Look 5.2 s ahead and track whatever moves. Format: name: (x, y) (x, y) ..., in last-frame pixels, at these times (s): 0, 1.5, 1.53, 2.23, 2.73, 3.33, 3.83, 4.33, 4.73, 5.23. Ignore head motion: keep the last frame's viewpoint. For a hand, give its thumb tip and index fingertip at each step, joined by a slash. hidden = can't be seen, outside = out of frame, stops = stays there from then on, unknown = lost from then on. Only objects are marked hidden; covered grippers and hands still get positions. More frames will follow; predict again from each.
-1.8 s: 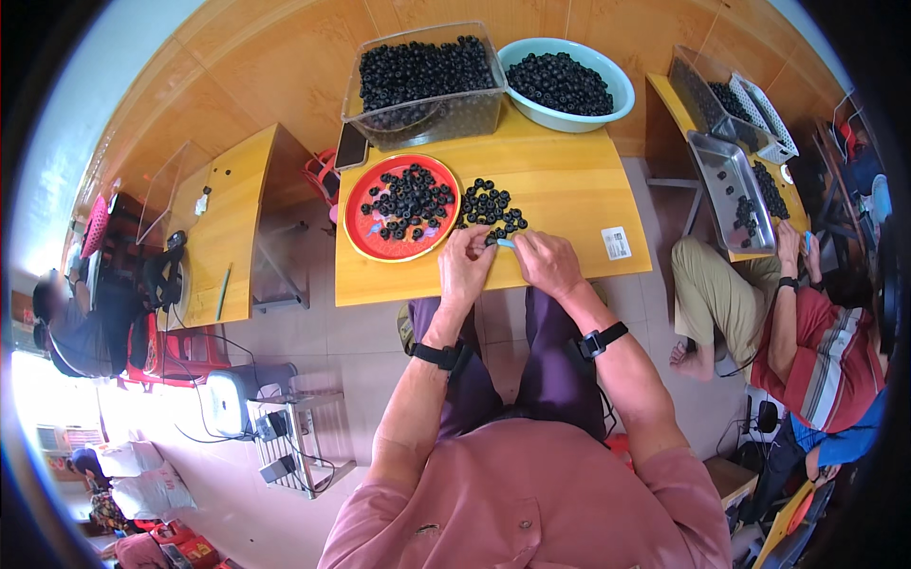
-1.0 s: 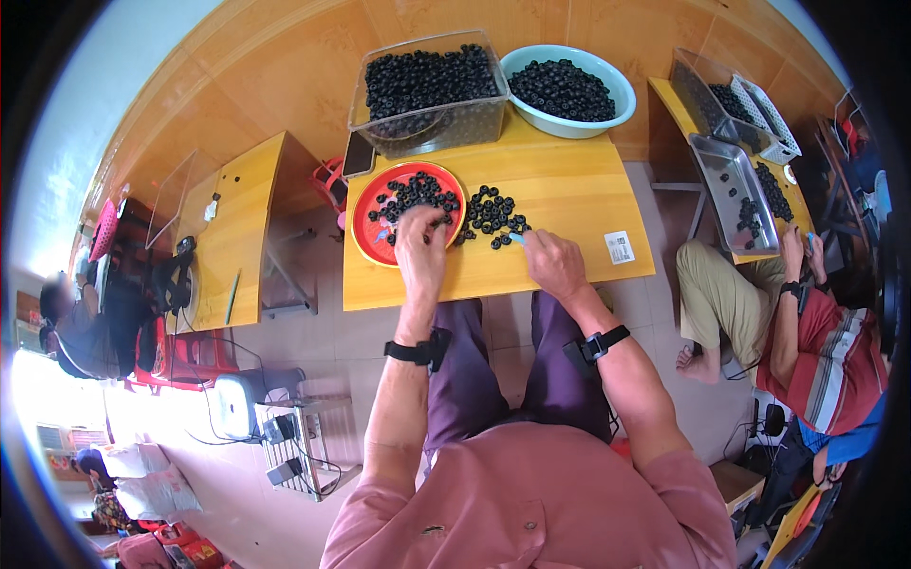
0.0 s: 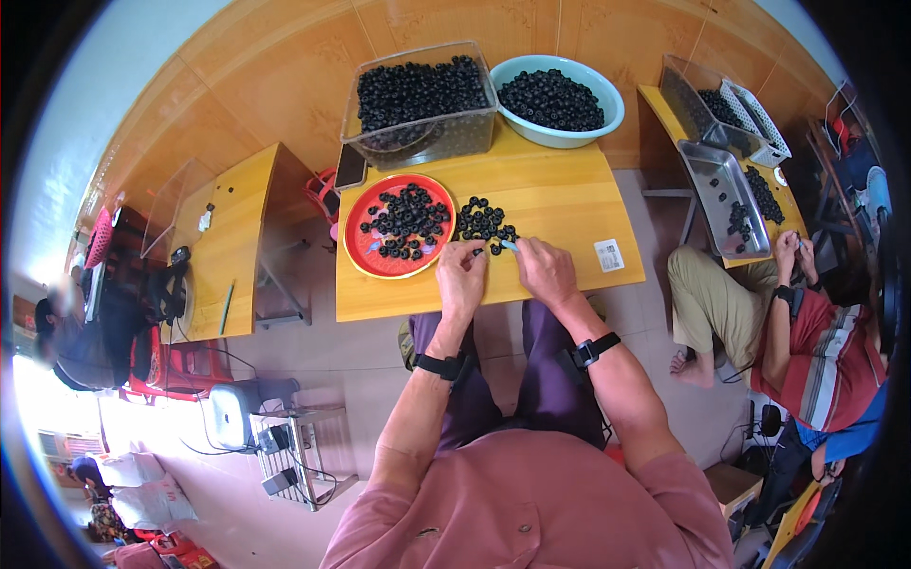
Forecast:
left hand: (483, 256)/(480, 244) (492, 257)/(481, 245) (492, 257)/(481, 246) (465, 241)/(472, 227) (493, 256)/(491, 243) (492, 256)/(484, 244) stops

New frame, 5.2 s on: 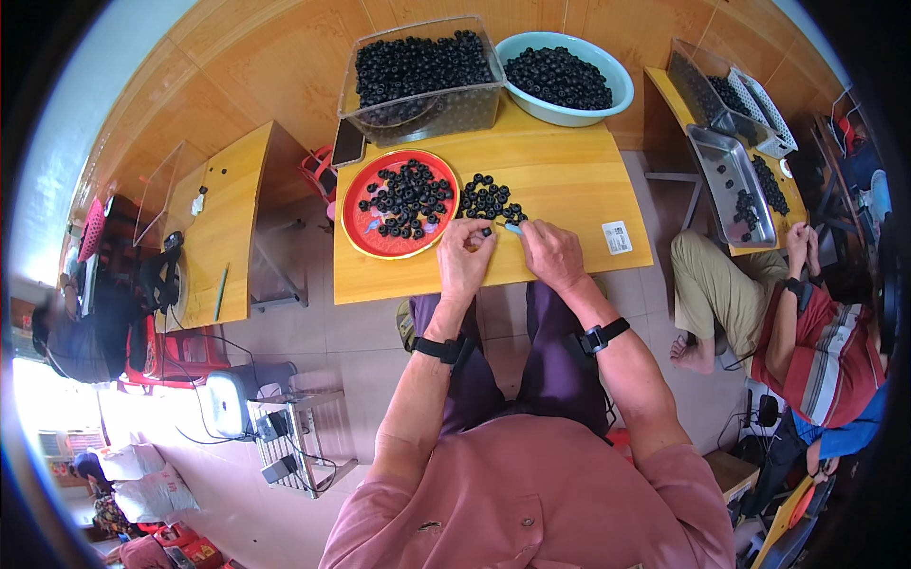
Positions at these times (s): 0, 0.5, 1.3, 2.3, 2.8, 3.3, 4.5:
left hand: (493, 236)/(485, 223) (492, 237)/(487, 221) (494, 239)/(485, 221) (493, 239)/(485, 223) (442, 210)/(442, 194) (482, 231)/(475, 219) (495, 238)/(487, 223)

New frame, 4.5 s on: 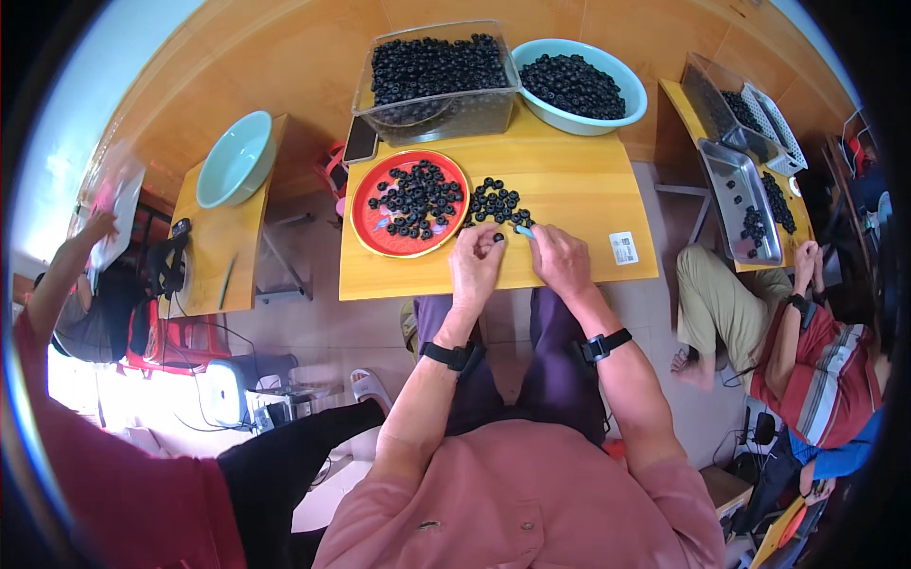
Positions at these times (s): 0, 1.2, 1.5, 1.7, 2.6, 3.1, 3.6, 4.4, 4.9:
left hand: (504, 242)/(497, 227) (503, 242)/(491, 228) (500, 244)/(496, 236) (472, 230)/(472, 220) (512, 235)/(510, 225) (503, 233)/(499, 223) stops

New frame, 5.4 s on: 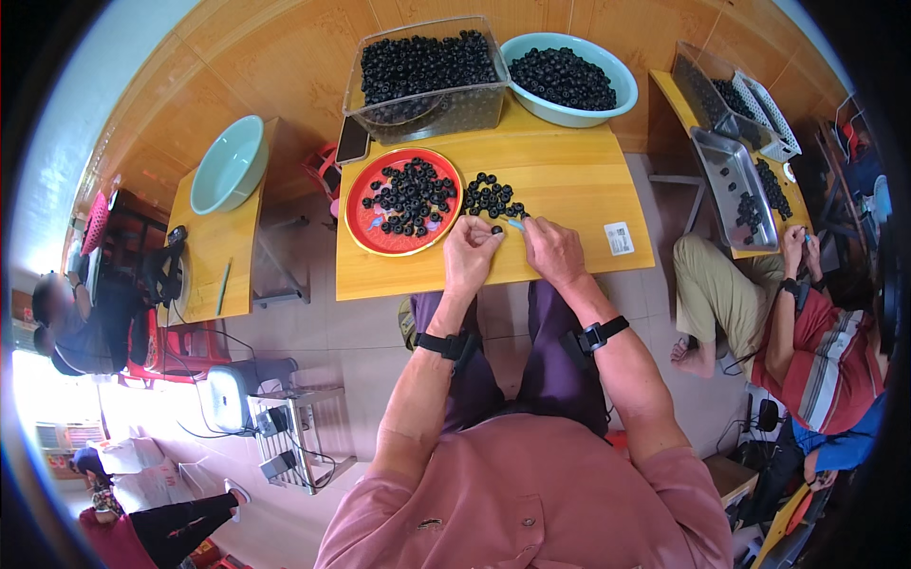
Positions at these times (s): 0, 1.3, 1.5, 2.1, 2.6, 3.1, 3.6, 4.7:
small light-blue hand tool: (517, 225) (531, 210) (528, 209) (533, 213) (524, 217) (514, 231) (511, 232) (519, 222)

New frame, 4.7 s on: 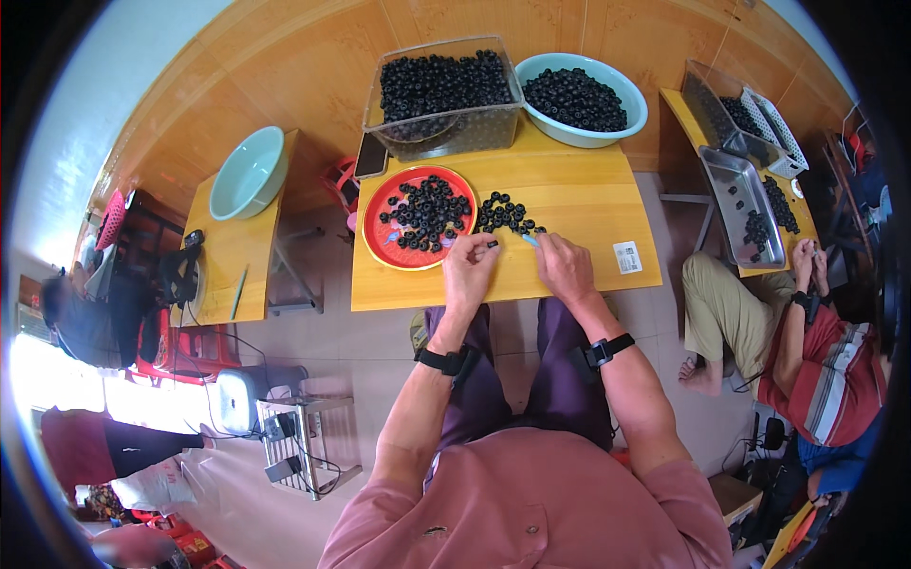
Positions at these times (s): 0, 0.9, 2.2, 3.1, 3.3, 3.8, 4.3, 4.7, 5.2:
small round black part: hidden hidden hidden (479, 241) (479, 241) (489, 250) (500, 255) (502, 248) (504, 246)
left hand: (497, 250)/(488, 237) (509, 247)/(500, 232) (512, 248)/(502, 234) (483, 261)/(474, 241) (482, 268)/(466, 246) (493, 256)/(483, 244) (507, 259)/(499, 245) (507, 253)/(503, 243) (508, 251)/(500, 238)

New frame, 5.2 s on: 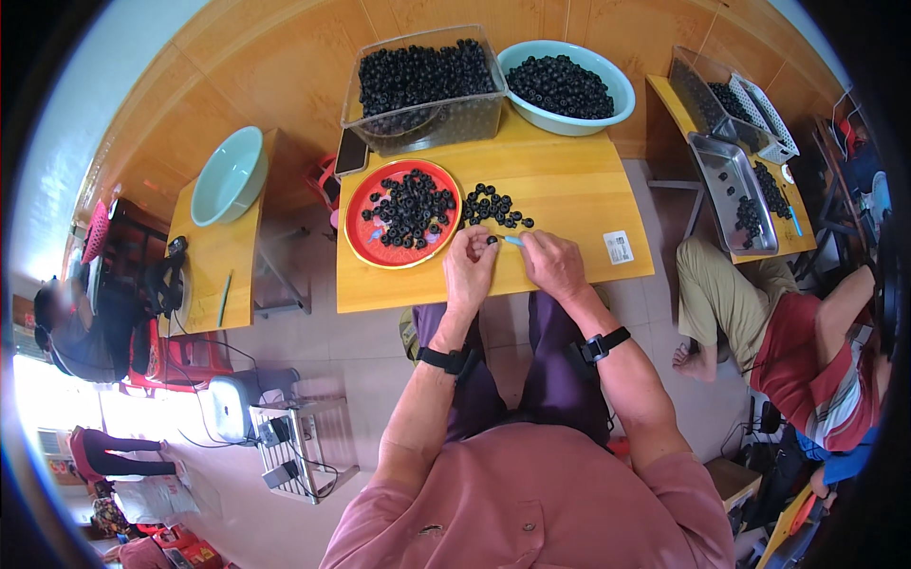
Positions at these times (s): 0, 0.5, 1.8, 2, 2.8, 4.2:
left hand: (496, 244)/(487, 231) (498, 247)/(488, 230) (498, 245)/(487, 235) (494, 245)/(487, 233) (498, 247)/(488, 230) (452, 225)/(453, 207)

